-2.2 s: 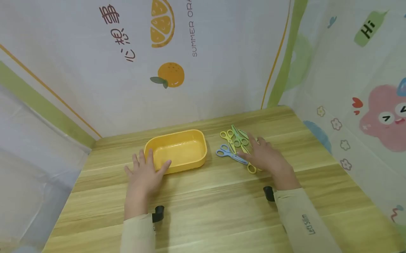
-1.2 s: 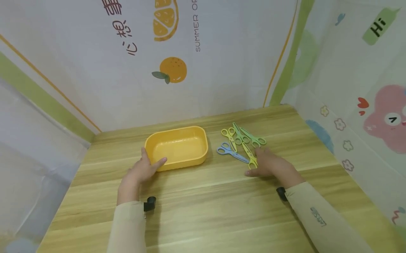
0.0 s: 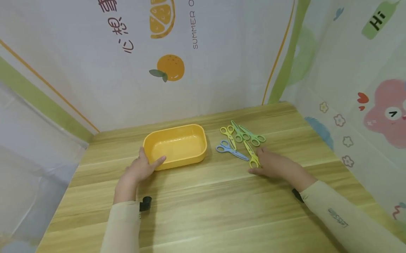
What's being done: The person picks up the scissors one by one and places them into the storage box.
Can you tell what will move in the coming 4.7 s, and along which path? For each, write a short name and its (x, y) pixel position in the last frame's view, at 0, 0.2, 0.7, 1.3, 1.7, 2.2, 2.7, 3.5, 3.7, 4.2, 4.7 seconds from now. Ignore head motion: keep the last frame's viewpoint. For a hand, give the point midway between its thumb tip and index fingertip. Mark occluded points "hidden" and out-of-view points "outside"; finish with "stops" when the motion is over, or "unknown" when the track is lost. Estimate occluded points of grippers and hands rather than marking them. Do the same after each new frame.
yellow scissors: (252, 155) (253, 155) (255, 153) (249, 139) (245, 136) (235, 134) (227, 134) (207, 131) (203, 131) (195, 132) (192, 139)
right hand: (251, 162) (251, 162) (254, 160) (249, 148) (244, 147) (235, 144) (226, 144) (206, 139) (202, 139) (195, 140) (192, 146)

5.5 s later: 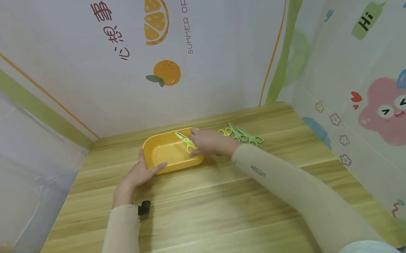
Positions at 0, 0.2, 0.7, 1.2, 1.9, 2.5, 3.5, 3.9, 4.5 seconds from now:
yellow scissors: (188, 142) (184, 143) (175, 146) (168, 151) (164, 159) stops
right hand: (188, 149) (184, 149) (174, 153) (166, 157) (161, 159) (166, 154) (180, 135) (194, 135) (208, 148)

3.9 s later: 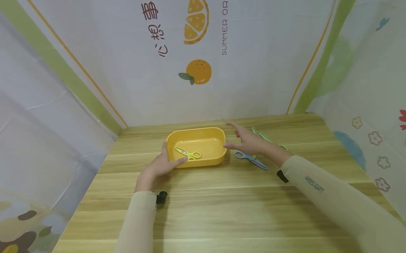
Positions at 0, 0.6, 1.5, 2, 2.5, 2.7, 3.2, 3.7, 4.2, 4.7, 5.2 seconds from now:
blue scissors: (251, 158) (251, 158) (245, 155) (245, 154) (245, 155) (245, 154) (244, 153) (242, 143) (239, 135) (233, 132) (225, 129)
right hand: (221, 134) (232, 148) (237, 153) (238, 154) (239, 153) (239, 154) (239, 153) (238, 138) (235, 129) (230, 127) (222, 124)

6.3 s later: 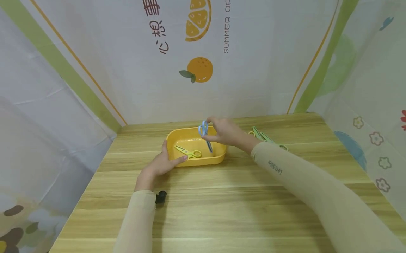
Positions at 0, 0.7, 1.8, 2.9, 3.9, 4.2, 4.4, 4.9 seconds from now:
blue scissors: (206, 136) (208, 142) (200, 148) stops
right hand: (201, 131) (203, 138) (203, 139) (228, 121) (265, 134) (272, 140) (275, 145) (273, 149)

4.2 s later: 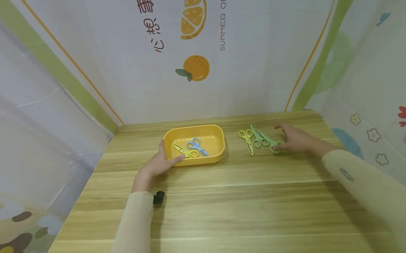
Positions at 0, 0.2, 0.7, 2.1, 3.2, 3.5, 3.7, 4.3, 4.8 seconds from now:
green scissors: (271, 142) (271, 142) (273, 142) (276, 139) (249, 122) (245, 121) (241, 120) (226, 122) (214, 122)
right hand: (270, 138) (273, 143) (271, 147) (274, 146) (248, 130) (244, 129) (240, 128) (225, 128) (214, 130)

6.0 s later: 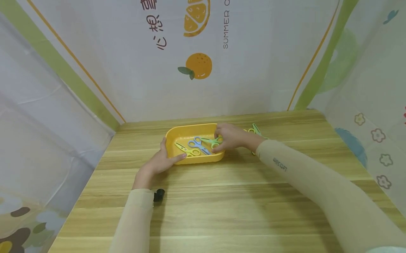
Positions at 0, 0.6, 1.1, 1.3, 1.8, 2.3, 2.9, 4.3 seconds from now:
right hand: (212, 146) (216, 146) (209, 146) (207, 141) (208, 132) (217, 122) (246, 127) (256, 142)

